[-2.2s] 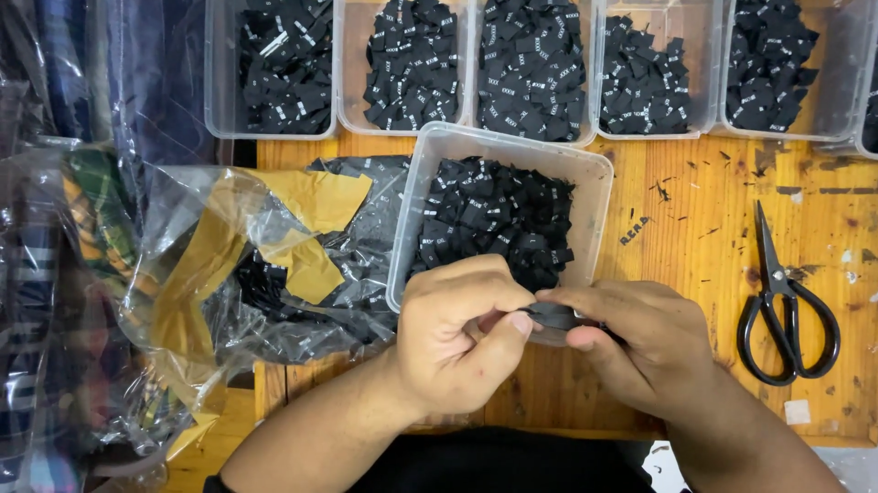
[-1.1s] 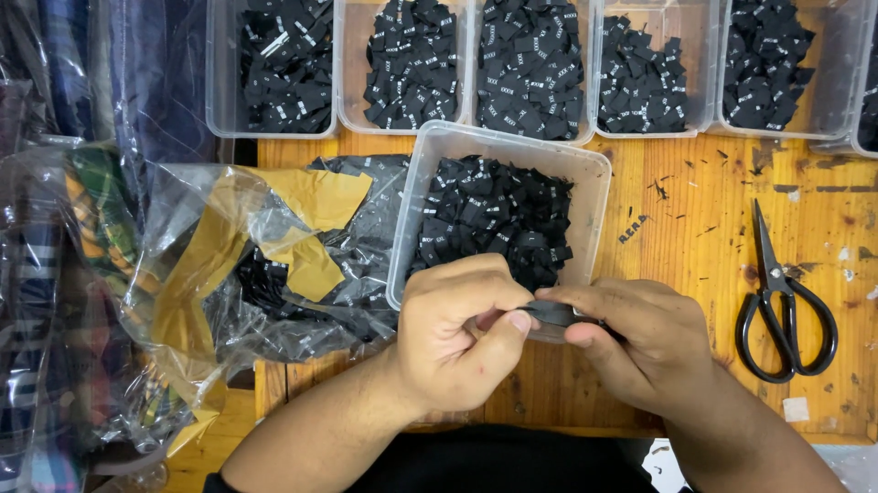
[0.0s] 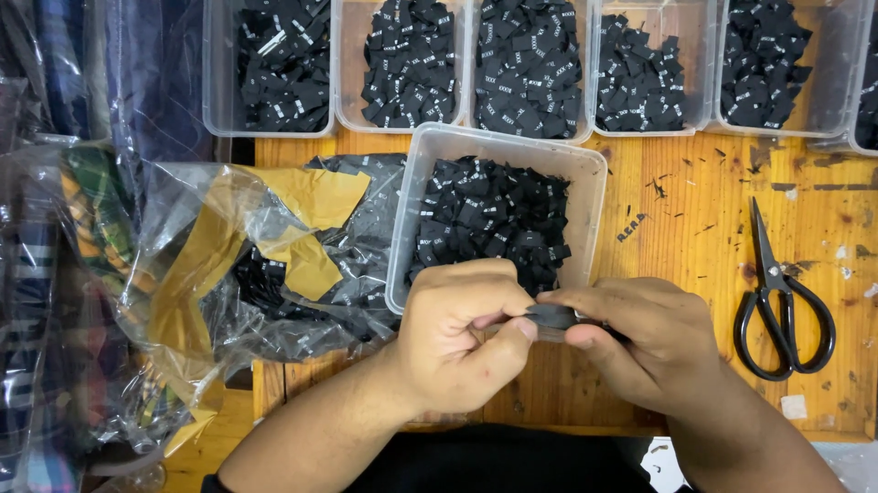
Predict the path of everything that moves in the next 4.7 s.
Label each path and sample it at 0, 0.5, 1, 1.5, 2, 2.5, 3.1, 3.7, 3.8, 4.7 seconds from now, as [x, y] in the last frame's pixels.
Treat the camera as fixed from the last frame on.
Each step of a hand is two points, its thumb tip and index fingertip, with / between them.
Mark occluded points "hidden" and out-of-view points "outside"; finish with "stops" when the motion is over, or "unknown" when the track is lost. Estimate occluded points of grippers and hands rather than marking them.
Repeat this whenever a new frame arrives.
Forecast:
small black thread snips: [571, 318] [570, 319] [587, 303] [601, 291] [602, 293] [595, 289] [618, 279] [628, 275] stops
black fabric size label: hidden [506, 325] [507, 304] [498, 289] [489, 275] [481, 262] [505, 269] [262, 105] hidden hidden
left hand: [528, 316]/[522, 341] [533, 318]/[526, 342] [539, 295]/[545, 297] [318, 120]/[316, 118] [293, 118]/[298, 101] [487, 270]/[515, 177] [512, 292]/[551, 229] [262, 109]/[281, 99] [274, 109]/[284, 115] [296, 124]/[284, 115]
right hand: [570, 336]/[546, 302] [568, 337]/[543, 305] [589, 320]/[562, 289] [596, 306]/[576, 264] [597, 312]/[575, 265] [584, 311]/[564, 265] [584, 285]/[589, 245] [602, 272]/[598, 237] [602, 264]/[601, 231] [600, 271]/[597, 243]

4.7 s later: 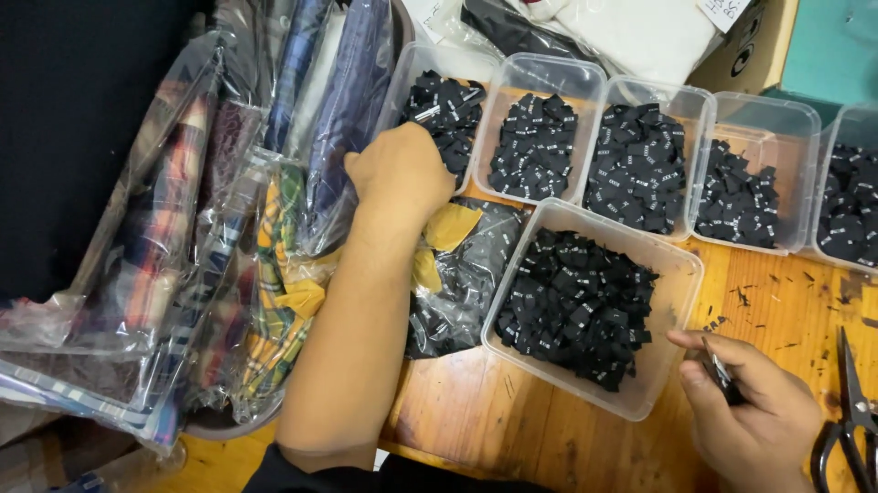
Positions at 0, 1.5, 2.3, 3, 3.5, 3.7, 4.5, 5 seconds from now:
black fabric size label: hidden hidden [540, 186] [531, 147] [557, 160] [540, 161] [573, 182] [636, 253]
left hand: [438, 176]/[427, 166] [485, 157]/[519, 110] [544, 190]/[582, 152] [538, 162]/[545, 118] [565, 177]/[552, 159] [551, 170]/[543, 166] [577, 180]/[592, 177] [642, 272]/[663, 262]
right hand: [688, 360]/[687, 332] [691, 369]/[690, 343] [691, 371]/[692, 343] [689, 371]/[686, 345] [686, 372]/[685, 346] [684, 372]/[684, 347] stops

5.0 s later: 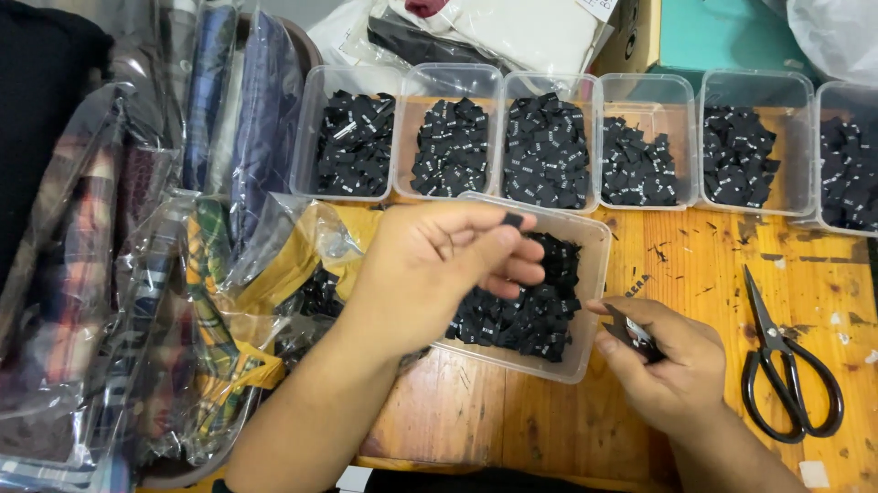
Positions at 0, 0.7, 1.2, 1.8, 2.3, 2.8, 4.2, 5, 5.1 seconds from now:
small black thread snips: [632, 333] [614, 317] [610, 318] [624, 328] [625, 327] [627, 328] [640, 329] stops
black fabric size label: [512, 222] [575, 293] [588, 295] [597, 301] [601, 301] [601, 303] hidden [615, 313] [614, 313]
left hand: [517, 237]/[538, 226] [571, 307]/[582, 300] [586, 313]/[590, 297] [594, 310]/[598, 310] [597, 310]/[605, 307] [600, 309]/[605, 311] [586, 304]/[593, 307] [603, 314]/[613, 307] [602, 316]/[613, 305]
right hand: [601, 332]/[600, 306] [632, 335]/[590, 305] [628, 332]/[585, 309] [621, 341]/[593, 301] [622, 343]/[595, 302] [622, 342]/[595, 306] [637, 343]/[610, 303] stops

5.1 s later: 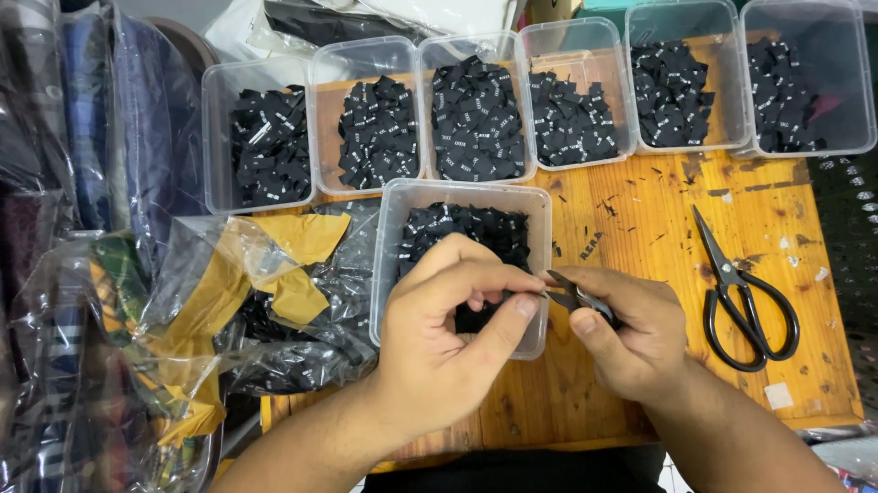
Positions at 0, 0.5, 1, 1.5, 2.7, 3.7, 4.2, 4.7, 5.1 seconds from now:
left hand: [529, 298]/[539, 284] [536, 300]/[540, 291] [533, 306]/[539, 301] [531, 306]/[539, 305] [535, 305]/[544, 300] [526, 311]/[525, 318] [524, 309]/[526, 316] [521, 307]/[524, 306] [245, 189]/[249, 159]
right hand: [577, 314]/[551, 275] [576, 316]/[549, 279] [568, 324]/[541, 291] [566, 324]/[540, 293] [574, 322]/[545, 292] [564, 327]/[534, 299] [566, 323]/[535, 302] [565, 326]/[535, 299] [568, 319]/[548, 284]

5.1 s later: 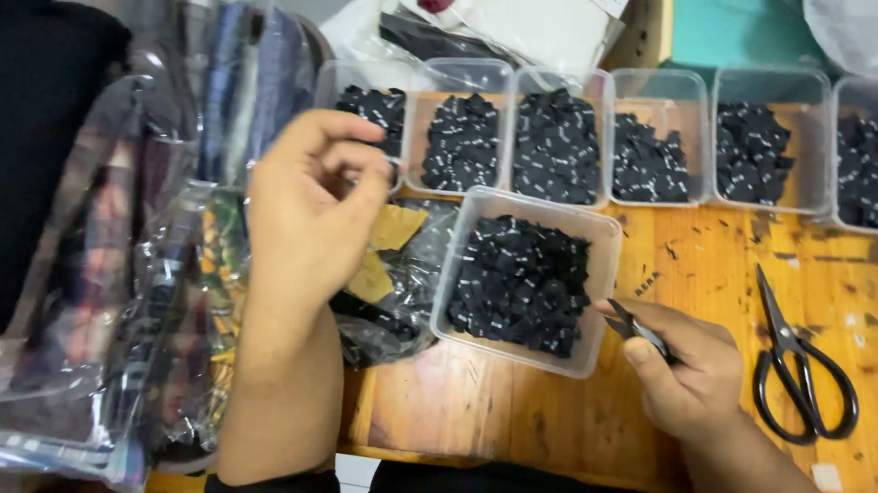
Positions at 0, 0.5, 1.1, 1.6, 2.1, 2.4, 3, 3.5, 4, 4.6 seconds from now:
small black thread snips: [639, 330] [643, 323] [642, 327] [645, 329] [678, 266] [676, 260] [668, 270] [664, 273] [646, 272] [669, 303]
black fabric size label: hidden hidden hidden hidden hidden hidden hidden [549, 256] [553, 255] [610, 315]
left hand: [372, 164]/[384, 139] [412, 182]/[432, 177] [418, 145]/[429, 134] [408, 157]/[431, 132] [490, 256]/[515, 251] [478, 256]/[498, 265] [472, 261]/[501, 259] [535, 264]/[549, 243] [541, 259]/[551, 243] [586, 314]/[614, 295]
right hand: [631, 341]/[612, 306] [633, 333]/[619, 296] [632, 337]/[616, 300] [639, 342]/[618, 303] [684, 289]/[681, 246] [685, 285]/[680, 248] [674, 292]/[671, 251] [671, 295]/[667, 254] [651, 296]/[643, 260] [626, 306]/[625, 310]

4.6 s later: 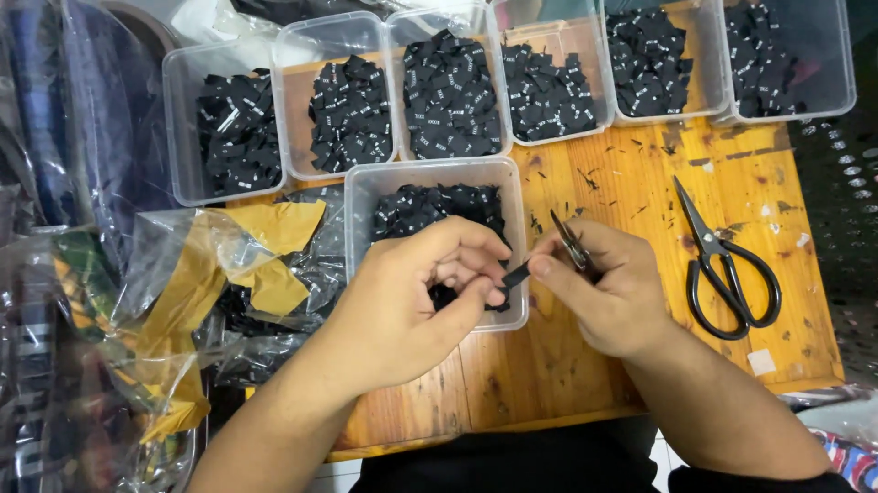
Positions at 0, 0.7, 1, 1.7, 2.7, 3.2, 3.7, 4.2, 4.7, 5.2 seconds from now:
small black thread snips: [575, 248] [568, 244] [561, 273] [552, 285] [551, 293] [552, 298] [549, 308] [547, 313] [546, 318] [548, 311]
black fabric size label: [514, 277] [523, 266] [502, 278] [483, 266] [490, 282] [494, 286] [496, 296] stops
left hand: [483, 284]/[505, 259] [506, 282]/[521, 281] [484, 280]/[503, 271] [480, 281]/[476, 254] [478, 283]/[485, 278] [486, 289]/[497, 279] [489, 293]/[498, 293] [491, 298]/[489, 305] stops
right hand: [535, 261]/[536, 265] [538, 260]/[529, 249] [562, 297]/[536, 250] [533, 301]/[532, 261] [533, 311]/[528, 270] [535, 314]/[529, 272] [539, 324]/[529, 282] stops

